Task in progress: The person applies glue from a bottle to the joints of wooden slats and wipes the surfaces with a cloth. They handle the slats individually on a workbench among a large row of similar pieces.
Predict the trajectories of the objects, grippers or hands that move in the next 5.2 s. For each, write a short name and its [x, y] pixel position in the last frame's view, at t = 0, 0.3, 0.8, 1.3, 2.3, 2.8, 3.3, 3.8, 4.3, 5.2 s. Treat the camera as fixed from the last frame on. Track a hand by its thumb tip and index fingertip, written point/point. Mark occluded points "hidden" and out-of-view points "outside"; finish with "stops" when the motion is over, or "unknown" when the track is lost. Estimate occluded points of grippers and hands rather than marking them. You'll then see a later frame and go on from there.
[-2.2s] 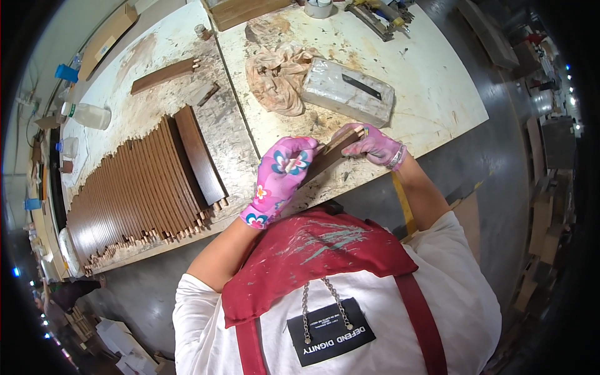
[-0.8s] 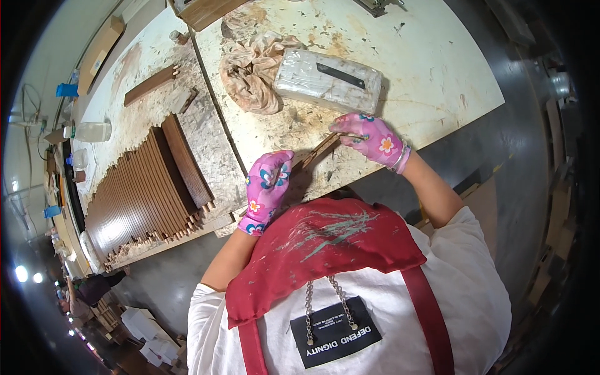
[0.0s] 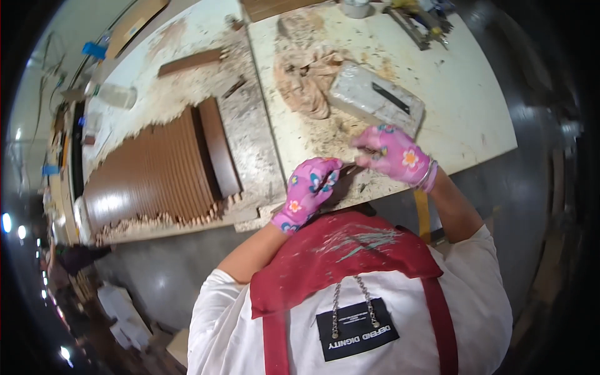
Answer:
brown wooden slat with dowels: [343, 174] [346, 170] [341, 177] [342, 177] [333, 178] [328, 182] [329, 182] [328, 182] [325, 183] [324, 185]
small white glue bottle: [356, 4] [356, 4] hidden hidden [399, 162] [377, 172] [363, 182] [358, 183] stops
left hand: [332, 189]/[337, 165] [332, 188]/[335, 171] [325, 190]/[330, 176] [333, 190]/[337, 175] [313, 172]/[314, 168] [310, 172]/[315, 167] [309, 173]/[311, 167] [303, 177]/[305, 172] [293, 184]/[291, 176] [294, 184]/[293, 176]
right hand: [360, 161]/[354, 147] [395, 58]/[394, 52] [340, 9]/outside outside [400, 165]/[401, 147] [385, 181]/[383, 157] [372, 190]/[364, 171] [365, 191]/[357, 173] stops

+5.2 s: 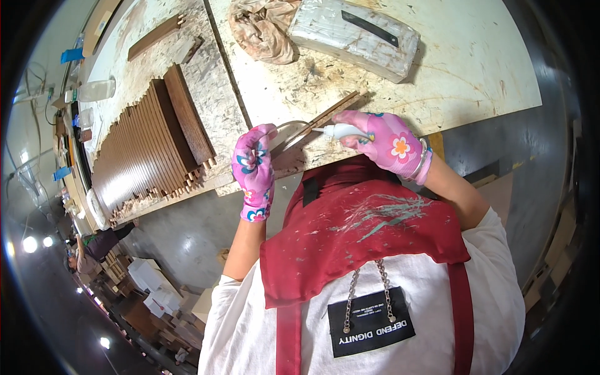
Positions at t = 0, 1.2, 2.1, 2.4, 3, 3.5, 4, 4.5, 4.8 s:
brown wooden slat with dowels: [300, 136] [311, 126] [311, 124] [315, 133] outside outside outside stops
small white glue bottle: [343, 132] [363, 98] [381, 93] [443, 69] [454, 50] [447, 39] outside outside outside
left hand: [264, 138]/[262, 129] [294, 104]/[302, 104] [277, 145]/[265, 112] [267, 173]/[259, 156] outside outside [247, 2]/outside [191, 103]/[188, 92] [144, 158]/[137, 146]
right hand: [346, 141]/[336, 121] [367, 99]/[357, 85] [382, 95]/[373, 79] [453, 68]/[439, 52] [460, 49]/[450, 35] [454, 37]/[445, 25] outside outside outside

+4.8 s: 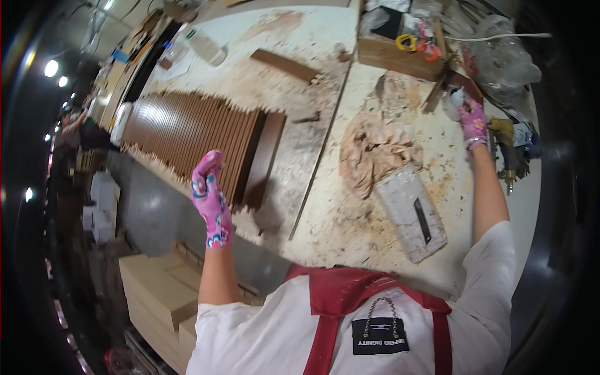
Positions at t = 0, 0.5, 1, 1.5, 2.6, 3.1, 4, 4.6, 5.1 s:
brown wooden slat with dowels: [265, 159] [262, 163] [262, 160] [257, 154] [251, 151] [251, 151] [257, 154] [260, 157] [270, 163]
stained beige cloth: [375, 152] [375, 152] [375, 152] [375, 152] [367, 157] [258, 177] [319, 184] [311, 176] [311, 176]
left hand: [212, 173]/[213, 159] [264, 210]/[243, 190] [256, 199]/[244, 186] [204, 194]/[203, 181] [243, 218]/[250, 193] [243, 217]/[256, 194] [245, 217]/[260, 192] [228, 192]/[243, 171] [228, 200]/[245, 177]
right hand: [458, 107]/[464, 97] [361, 234]/[354, 218] [299, 233]/[298, 218] [249, 181]/[268, 155] [357, 142]/[366, 113] [255, 160]/[245, 145] [286, 178]/[302, 153] [244, 181]/[266, 171] [265, 194]/[280, 188]

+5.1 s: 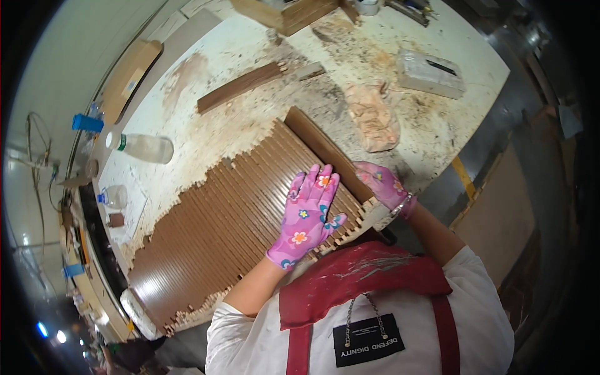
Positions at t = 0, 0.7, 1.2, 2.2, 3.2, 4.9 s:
brown wooden slat with dowels: [328, 153] [326, 143] [330, 145] [301, 148] [280, 169] [160, 232]
small gray sanding block: [310, 71] [310, 71] [310, 71] [310, 71] [310, 71] [282, 96]
left hand: [343, 215]/[337, 174] [344, 217]/[337, 175] [342, 217]/[336, 176] [322, 186]/[311, 186] [287, 200]/[285, 182] [149, 231]/[172, 215]
right hand: [356, 176]/[353, 165] [359, 185]/[355, 161] [359, 189]/[362, 151] [351, 205]/[350, 152] [338, 190]/[318, 176] [273, 118]/[271, 103]

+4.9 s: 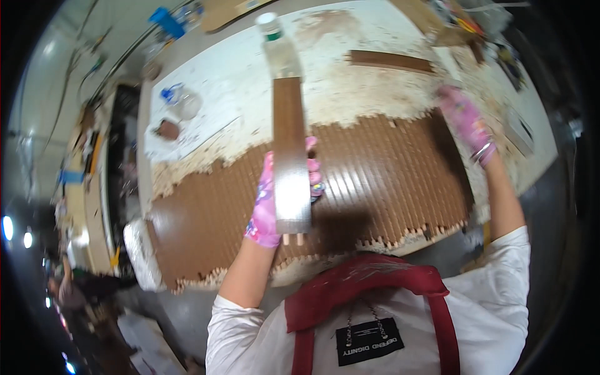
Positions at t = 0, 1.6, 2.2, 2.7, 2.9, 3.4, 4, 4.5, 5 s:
brown wooden slat with dowels: [292, 155] [277, 180] [278, 219] [279, 183] [276, 208] [281, 187] [282, 194] [292, 198] [292, 205]
small gray sanding block: [441, 92] [261, 262] [256, 182] [256, 246] [253, 178] [271, 282] [296, 105] [259, 110] [253, 117]
left hand: [267, 148]/[312, 142] [266, 217]/[287, 212] [276, 223]/[291, 235] [282, 229]/[290, 219] [278, 235]/[294, 227] [265, 196]/[291, 184] [260, 200]/[273, 185] [273, 215]/[270, 193] [266, 212]/[268, 198]
right hand: [442, 105]/[436, 92] [289, 267]/[247, 267] [274, 189]/[238, 186] [278, 232]/[241, 237] [277, 174]/[240, 171] [288, 269]/[263, 272] [301, 129]/[288, 97] [278, 123]/[255, 107] [275, 132]/[259, 120]

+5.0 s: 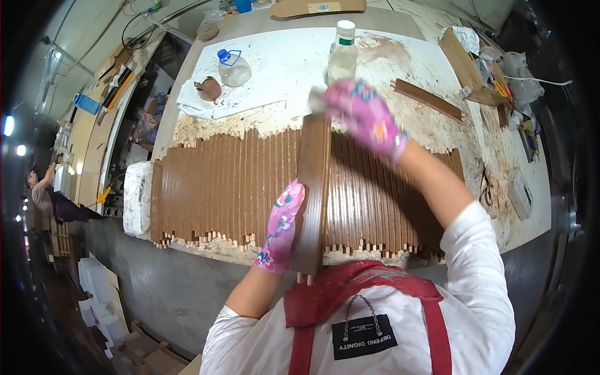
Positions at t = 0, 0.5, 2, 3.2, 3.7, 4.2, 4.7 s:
brown wooden slat with dowels: [312, 192] [267, 169] [464, 209] [472, 205] [465, 208] stops
small gray sanding block: [318, 98] [295, 92] [306, 97] stops
flat black scraper blade: hidden hidden [534, 201] [511, 205] [487, 238] stops
left hand: [292, 187]/[295, 177] [266, 167]/[288, 146] [447, 239]/[444, 236] [471, 260]/[467, 264] [466, 219]/[474, 206] [460, 219]/[472, 206] [461, 220]/[471, 206]
right hand: [333, 117]/[322, 103] [297, 95]/[298, 81] [502, 204]/[509, 190] [512, 210]/[507, 207] [482, 239]/[476, 234] [476, 239]/[468, 232] [473, 240]/[465, 234]

